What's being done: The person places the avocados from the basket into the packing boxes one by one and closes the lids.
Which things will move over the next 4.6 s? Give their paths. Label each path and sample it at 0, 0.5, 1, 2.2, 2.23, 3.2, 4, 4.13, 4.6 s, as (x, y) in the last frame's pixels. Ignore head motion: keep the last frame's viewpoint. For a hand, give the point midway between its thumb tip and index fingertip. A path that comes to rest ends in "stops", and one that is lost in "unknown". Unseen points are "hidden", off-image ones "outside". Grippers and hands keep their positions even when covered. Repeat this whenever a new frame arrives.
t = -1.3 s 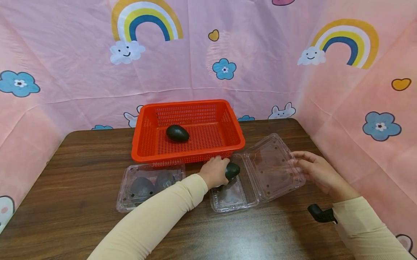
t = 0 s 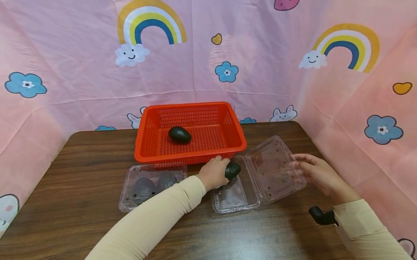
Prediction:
left hand: (222, 171) (221, 171) (221, 172) (226, 172) (226, 172) (208, 157) (190, 142) (187, 139) (181, 131)

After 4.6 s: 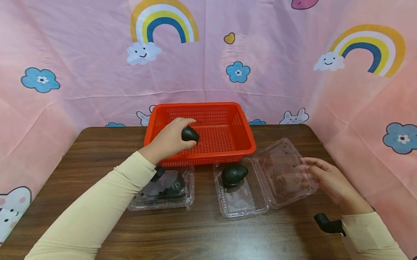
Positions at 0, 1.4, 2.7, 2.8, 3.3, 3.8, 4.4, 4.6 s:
left hand: (190, 131) (179, 113) (178, 108) (178, 108) (180, 112) (181, 118) (184, 125) (183, 128)

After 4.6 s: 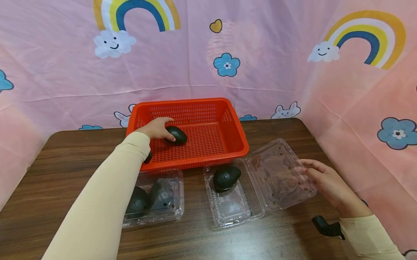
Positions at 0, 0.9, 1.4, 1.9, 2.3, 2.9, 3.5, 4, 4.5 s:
dark green avocado: (175, 136) (176, 135) (178, 137) (179, 138) (179, 138) (179, 133) (182, 126) (178, 118) (178, 113)
left hand: (169, 129) (171, 133) (171, 135) (172, 136) (172, 136) (171, 132) (174, 124) (170, 119) (170, 113)

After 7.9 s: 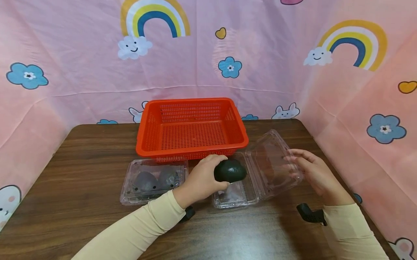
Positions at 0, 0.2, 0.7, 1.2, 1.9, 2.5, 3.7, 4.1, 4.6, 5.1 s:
dark green avocado: (230, 171) (233, 173) (233, 180) (235, 183) (236, 185) (237, 188) (237, 190) stops
left hand: (222, 172) (224, 174) (225, 180) (226, 183) (227, 184) (229, 187) (228, 190) stops

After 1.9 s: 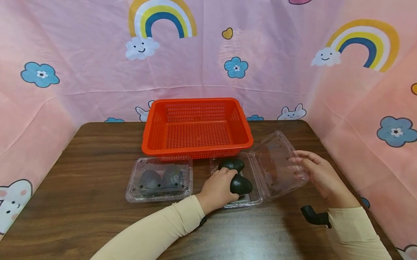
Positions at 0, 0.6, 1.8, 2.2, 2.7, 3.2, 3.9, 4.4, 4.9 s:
left hand: (231, 184) (233, 187) (232, 190) (232, 189) (231, 189) (232, 191) (222, 174) (215, 169) (213, 164)

